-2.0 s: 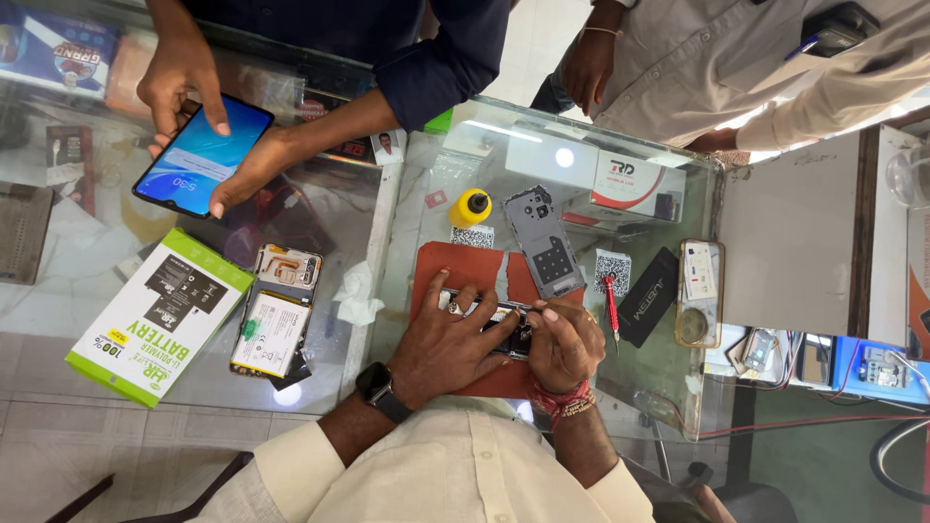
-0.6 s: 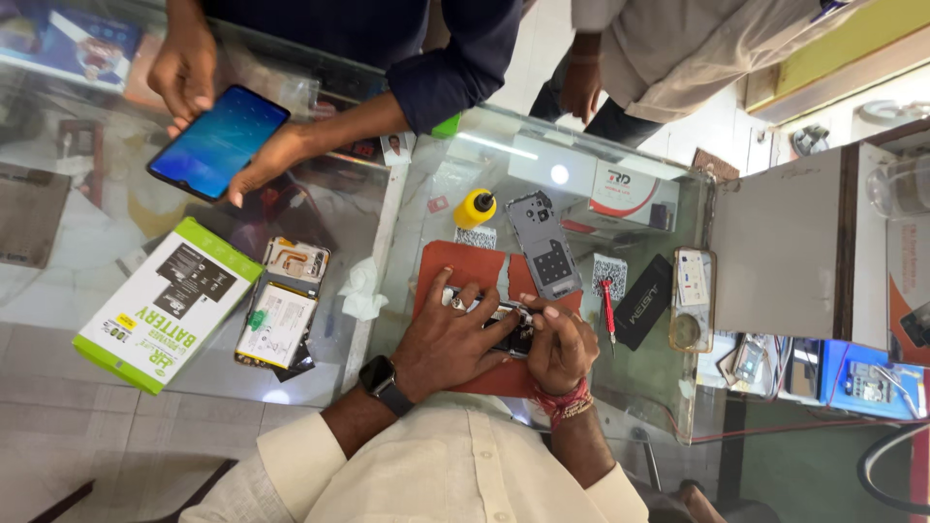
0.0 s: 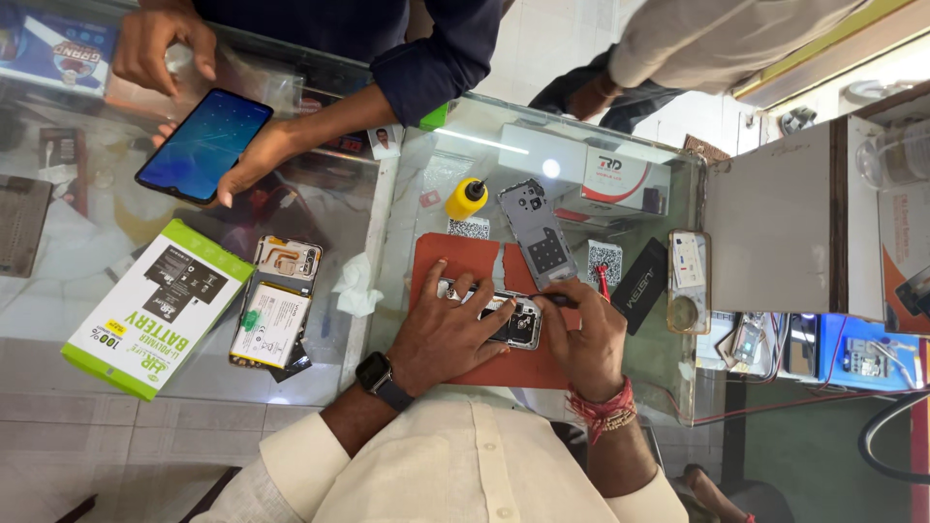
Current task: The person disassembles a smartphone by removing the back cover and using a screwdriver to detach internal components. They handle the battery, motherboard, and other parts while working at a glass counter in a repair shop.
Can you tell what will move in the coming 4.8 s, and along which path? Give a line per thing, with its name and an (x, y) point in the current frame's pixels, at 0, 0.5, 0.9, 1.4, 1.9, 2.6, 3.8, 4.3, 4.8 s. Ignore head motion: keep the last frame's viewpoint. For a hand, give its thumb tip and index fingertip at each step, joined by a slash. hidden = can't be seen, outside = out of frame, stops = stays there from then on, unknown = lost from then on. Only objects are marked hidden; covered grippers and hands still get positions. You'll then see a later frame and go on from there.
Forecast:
opened silver smartphone: (490, 315) (504, 322) (504, 322) (504, 322) (504, 322) (495, 316) (468, 333) (442, 352) (409, 362)
black and blue screwdriver: (554, 299) (605, 318) (588, 313) (593, 310) (597, 318) (563, 306) (524, 350) (467, 378) (440, 390)
left hand: (504, 355)/(510, 302) (513, 300)/(511, 300) (520, 297)/(513, 301) (516, 295)/(513, 295) (514, 296)/(510, 296) (487, 342)/(491, 283) (482, 324)/(478, 309) (428, 328)/(495, 279) (418, 290)/(455, 316)
right hand: (547, 297)/(561, 281) (593, 316)/(630, 297) (583, 316)/(586, 295) (588, 317)/(591, 299) (582, 317)/(591, 306) (554, 309)/(589, 284) (520, 355)/(523, 335) (456, 384)/(460, 359) (434, 394)/(435, 373)

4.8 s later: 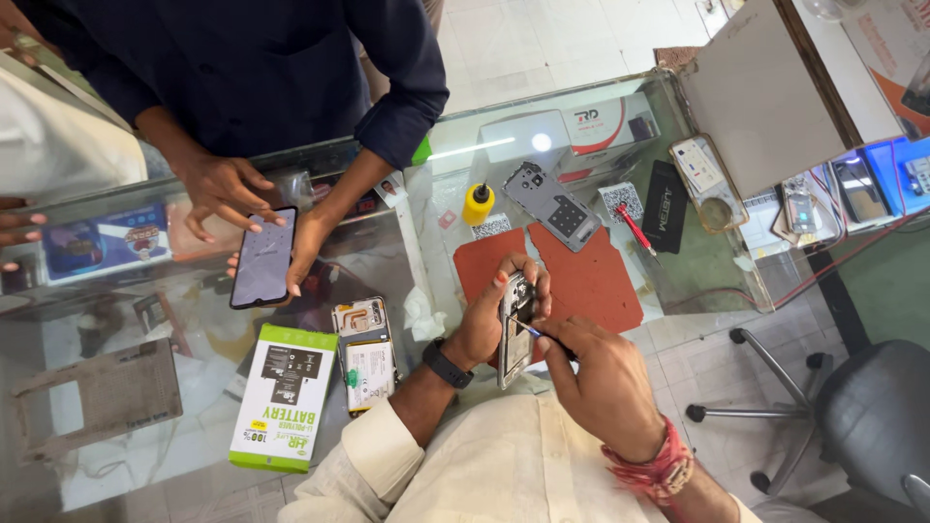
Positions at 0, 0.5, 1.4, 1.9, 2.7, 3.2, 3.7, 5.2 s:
opened silver smartphone: (514, 330) (603, 299) (583, 306) (586, 279) (587, 315) (592, 324) (599, 337) (603, 352)
black and blue screwdriver: (549, 341) (614, 368) (613, 340) (613, 325) (616, 286) (620, 292) (610, 293) (607, 308)
left hand: (496, 272)/(533, 282) (615, 323)/(613, 297) (574, 266)/(593, 265) (586, 293)/(602, 277) (556, 243)/(585, 254) (543, 248)/(581, 263) (569, 280)/(587, 273) (575, 291)/(593, 287)
right hand: (546, 345)/(539, 331) (619, 352)/(600, 370) (623, 326)/(597, 299) (621, 331)/(602, 329) (633, 315)/(609, 280) (599, 302)/(619, 282) (595, 303)/(610, 268) (608, 308)/(607, 285)

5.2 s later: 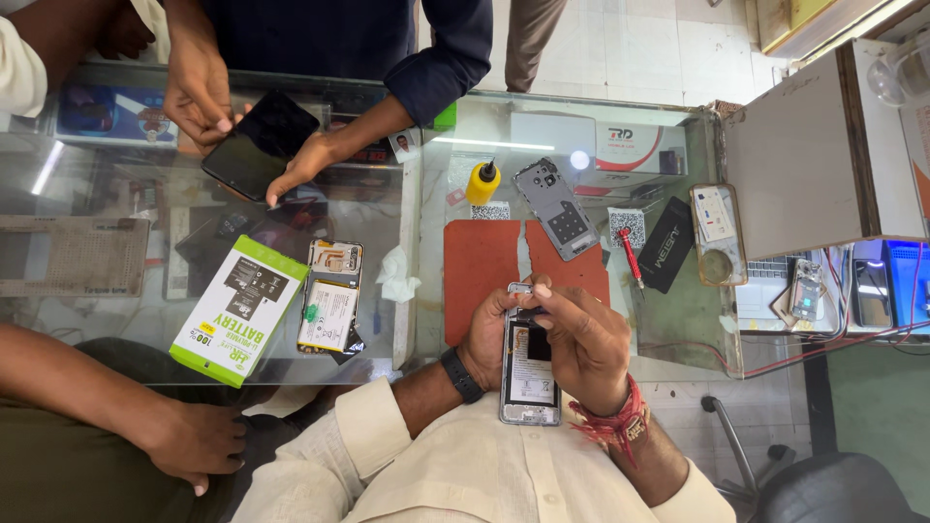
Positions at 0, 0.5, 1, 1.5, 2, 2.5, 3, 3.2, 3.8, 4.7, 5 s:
black and blue screwdriver: (535, 311) (535, 311) (536, 311) (537, 312) (541, 312) (534, 315) (537, 320) (534, 323) (508, 335) (521, 311) (519, 304)
left hand: (522, 291)/(540, 293) (521, 289)/(535, 294) (521, 290)/(541, 297) (521, 290)/(535, 300) (519, 291)/(537, 296) (519, 289)/(542, 302) (514, 290)/(539, 295) (515, 293)/(539, 296) (502, 293)/(530, 299) (505, 289)/(526, 288) (506, 283)/(528, 282)
right hand: (539, 312)/(539, 287) (535, 309)/(528, 287) (532, 313)/(530, 289) (538, 310)/(533, 289) (539, 311)/(536, 286) (534, 319)/(530, 299) (528, 323)/(531, 296) (531, 318)/(532, 296) (505, 333)/(510, 311) (518, 317)/(524, 284) (515, 312)/(522, 274)

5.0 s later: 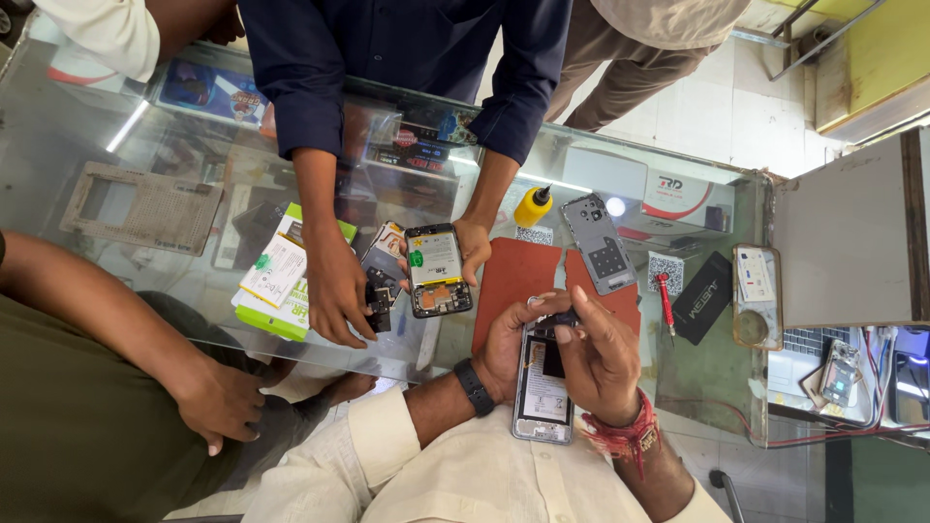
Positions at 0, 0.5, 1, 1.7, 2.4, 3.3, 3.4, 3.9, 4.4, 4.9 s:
opened silver smartphone: (545, 373) (546, 373) (542, 372) (526, 362) (533, 359) (540, 326) (542, 330) (550, 321) (550, 313) (547, 313)
black and blue screwdriver: (561, 320) (567, 322) (579, 314) (533, 351) (533, 369) (628, 333) (635, 342) (647, 337) (628, 329) (620, 328)
left hand: (542, 303)/(564, 306) (540, 307)/(567, 310) (533, 306)/(553, 307) (522, 303)/(535, 294) (525, 300)/(549, 287) (555, 320)/(574, 284) (555, 327)/(582, 295) (556, 346)/(571, 297) (557, 347)/(567, 287) (554, 344)/(563, 286)
right hand: (553, 328)/(571, 289) (552, 335)/(580, 291) (568, 326)/(608, 278) (528, 344)/(526, 327) (537, 343)/(553, 332) (623, 329)/(632, 326) (629, 335)/(638, 334) (634, 342)/(648, 335) (613, 331)/(662, 313) (604, 328)/(651, 317)

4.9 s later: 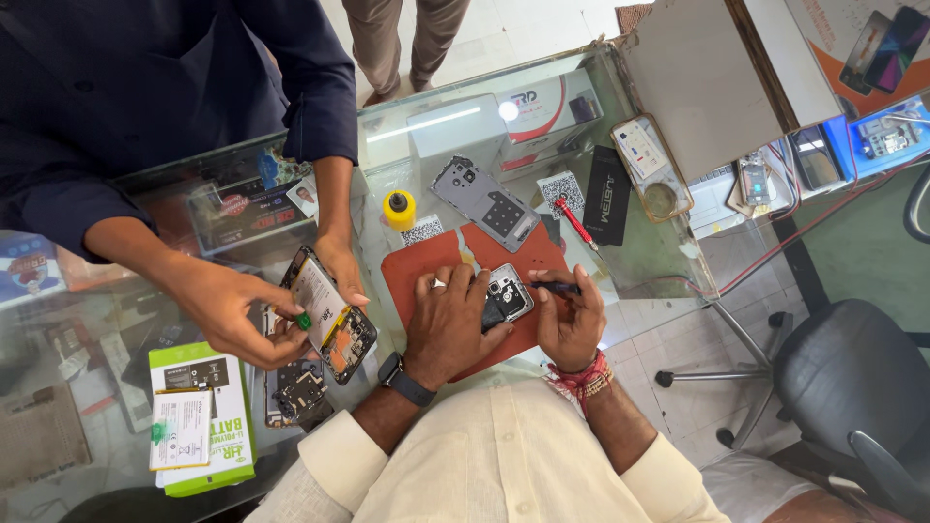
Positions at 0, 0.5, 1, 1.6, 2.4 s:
black and blue screwdriver: (557, 286) (546, 284) (532, 268) hidden hidden
left hand: (507, 329)/(485, 271) (508, 329)/(486, 270) (508, 329)/(486, 271) (509, 327)/(487, 269) (478, 363)/(449, 285)
right hand: (543, 290)/(578, 263) (535, 284)/(562, 260) (532, 273)/(534, 247) (523, 277)/(519, 257) (530, 275)/(524, 257)

